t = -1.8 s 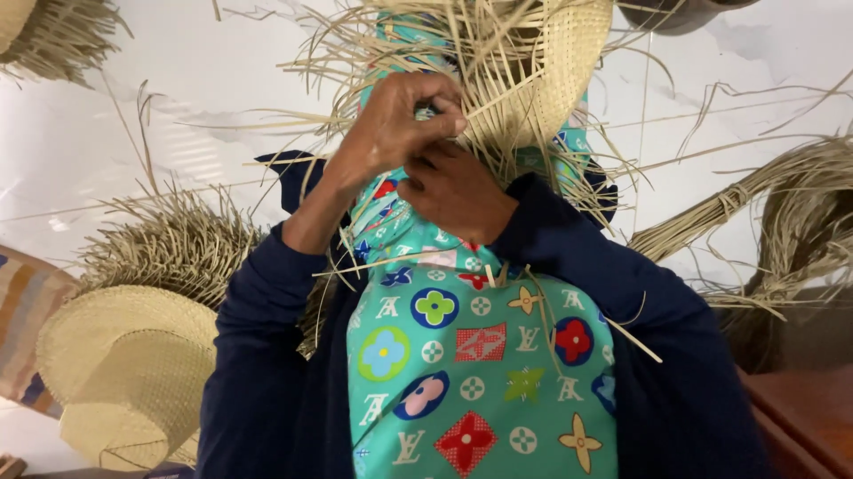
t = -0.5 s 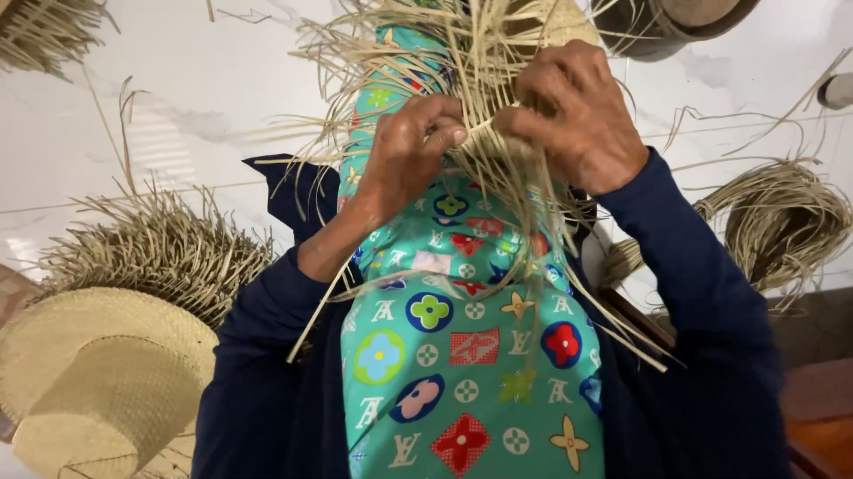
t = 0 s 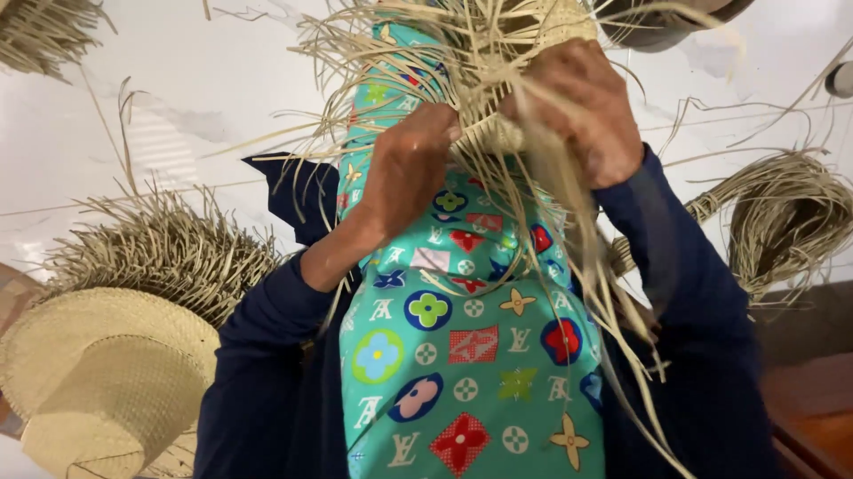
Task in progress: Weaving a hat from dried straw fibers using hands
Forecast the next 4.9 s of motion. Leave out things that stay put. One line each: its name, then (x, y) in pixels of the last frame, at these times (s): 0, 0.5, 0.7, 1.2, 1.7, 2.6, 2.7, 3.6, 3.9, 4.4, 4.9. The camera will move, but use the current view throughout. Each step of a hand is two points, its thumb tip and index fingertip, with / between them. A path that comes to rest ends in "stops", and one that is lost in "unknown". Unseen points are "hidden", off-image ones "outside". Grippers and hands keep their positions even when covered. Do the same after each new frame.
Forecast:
left hand: (446, 138)/(452, 132) (462, 136)/(457, 141) (461, 136)/(468, 138) (473, 136)/(479, 132) (474, 133)/(479, 129) (478, 139)/(485, 130) (478, 136)/(485, 125) (484, 143)/(496, 138) (479, 136)/(476, 137) (503, 146)/(497, 138) (492, 120)/(487, 134)
right hand: (506, 130)/(500, 109) (507, 127)/(478, 123) (483, 137)/(494, 126) (485, 131)/(494, 124) (488, 115)/(486, 120) (486, 126)/(485, 116) (484, 131)/(494, 129) (486, 132)/(495, 121) (497, 143)/(503, 137) (506, 132)/(499, 106) (497, 131)/(505, 139)

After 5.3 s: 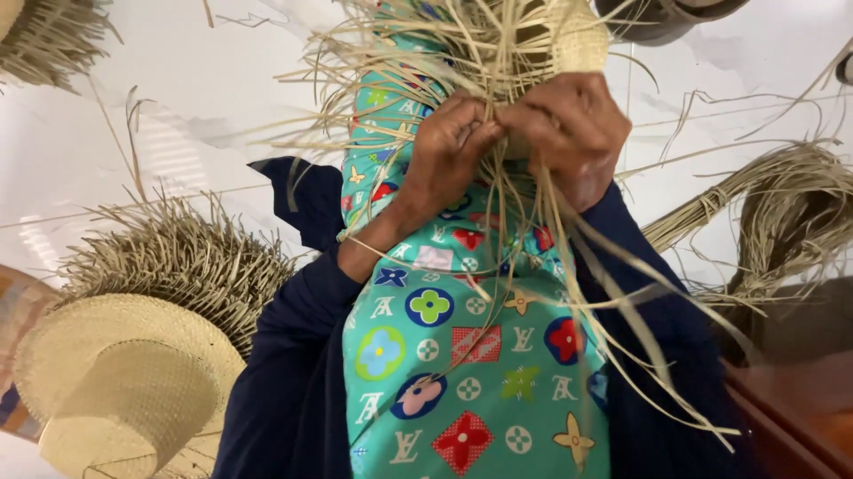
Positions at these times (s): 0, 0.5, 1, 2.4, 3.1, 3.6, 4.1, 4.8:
left hand: (501, 129)/(489, 135) (500, 134)/(507, 125) (488, 134)/(507, 139) (501, 124)/(479, 134) (506, 130)/(500, 130) (496, 114)/(500, 122) stops
right hand: (508, 109)/(507, 114) (509, 111)/(525, 112) (516, 129)/(515, 118) (577, 127)/(543, 70) (516, 114)/(511, 99) (508, 131)/(505, 138) (514, 93)/(514, 95) (516, 105)/(523, 111)

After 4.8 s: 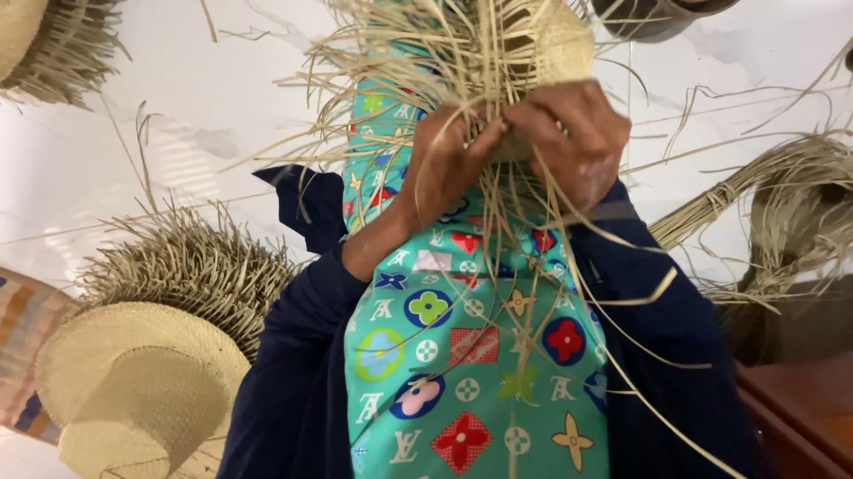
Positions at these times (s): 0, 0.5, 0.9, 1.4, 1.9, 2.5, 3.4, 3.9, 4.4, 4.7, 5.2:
left hand: (499, 124)/(492, 119) (506, 131)/(512, 117) (501, 118)/(508, 116) (503, 114)/(508, 114) (463, 117)/(494, 102) (510, 122)/(510, 108) (503, 114)/(510, 112) (505, 118)/(508, 110) (507, 112)/(501, 100) (500, 116)/(507, 102) (514, 119)/(509, 102)
right hand: (508, 107)/(516, 113) (501, 118)/(516, 108) (513, 118)/(520, 133) (515, 114)/(517, 117) (519, 126)/(512, 112) (505, 112)/(524, 115) (525, 101)/(531, 109) (521, 94)/(515, 82) (537, 79)/(538, 77) (524, 90)/(527, 92) (516, 98)/(516, 91)

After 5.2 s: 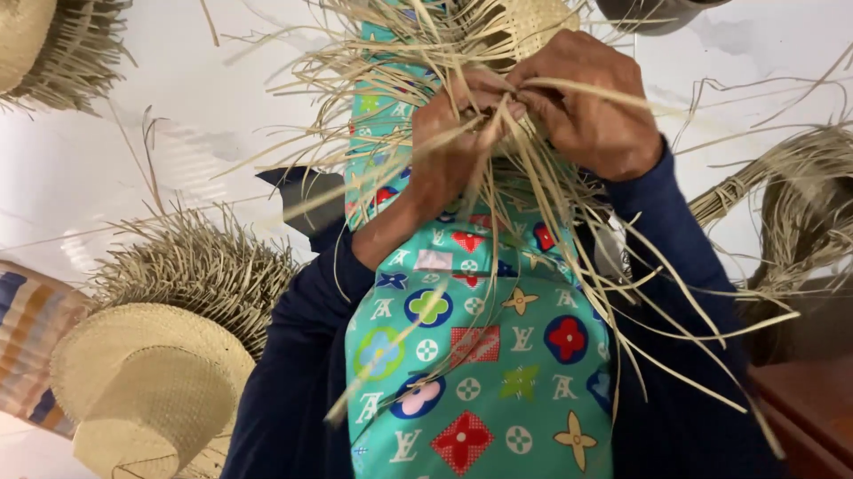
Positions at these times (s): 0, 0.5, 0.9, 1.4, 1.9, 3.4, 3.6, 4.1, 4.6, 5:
left hand: (515, 114)/(508, 96) (512, 116)/(507, 100) (503, 111)/(516, 101) (511, 116)/(504, 100) (513, 121)/(503, 115) (504, 74)/(498, 88) (504, 56)/(509, 52) (514, 85)/(514, 83) (512, 92)/(511, 79) (509, 90)/(525, 77)
right hand: (516, 92)/(516, 85) (516, 95)/(516, 84) (525, 84)/(520, 79) (526, 100)/(522, 101) (518, 96)/(520, 93) (499, 192)/(497, 160) (513, 182)/(512, 176) (537, 97)/(516, 58) (604, 82)/(611, 60) (528, 94)/(511, 91)

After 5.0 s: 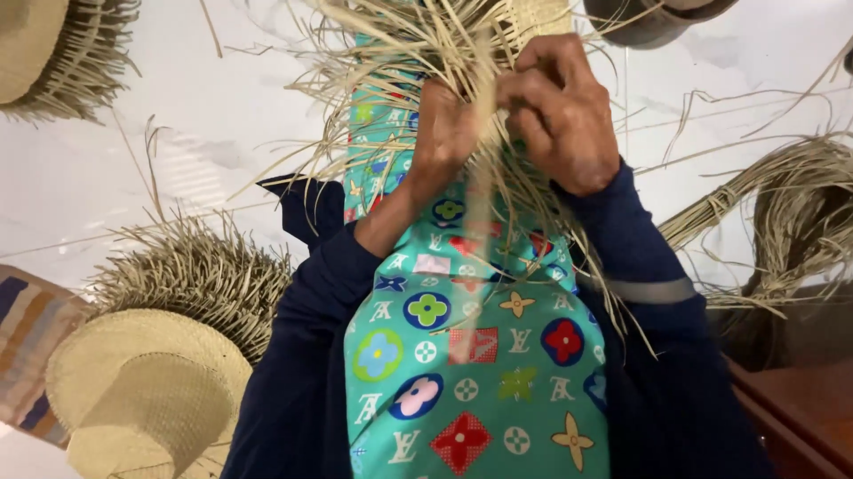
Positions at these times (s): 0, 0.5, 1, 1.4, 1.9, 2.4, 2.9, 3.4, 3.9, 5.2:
left hand: (506, 94)/(522, 81) (510, 101)/(505, 91) (505, 105)/(492, 104) (488, 114)/(483, 99) (437, 147)/(439, 146) (447, 130)/(442, 137) (463, 131)/(459, 136) (469, 126)/(465, 135) (481, 126)/(483, 121) (488, 120)/(491, 109)
right hand: (524, 98)/(508, 95) (430, 195)/(434, 189) (418, 199)/(420, 197) (418, 203)/(421, 202) (419, 207)/(421, 200) (558, 116)/(553, 106) (500, 120)/(499, 111) (487, 121)/(487, 119) (480, 106)/(488, 102) (483, 112)/(500, 102)

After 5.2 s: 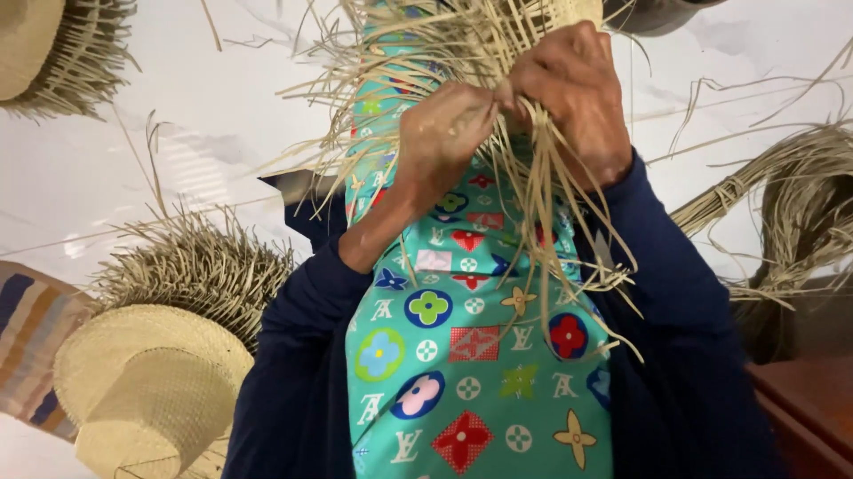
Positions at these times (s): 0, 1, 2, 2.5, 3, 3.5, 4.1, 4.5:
left hand: (494, 114)/(497, 103) (489, 117)/(496, 108) (492, 111)/(490, 121) (499, 118)/(504, 115) (501, 130)/(490, 135) (488, 121)/(493, 115) stops
right hand: (490, 106)/(507, 95) (500, 106)/(506, 99) (500, 135)/(498, 127) (508, 110)/(515, 117) (499, 119)/(506, 110) (505, 111)/(512, 118) (497, 118)/(495, 104) (493, 109)/(504, 99)

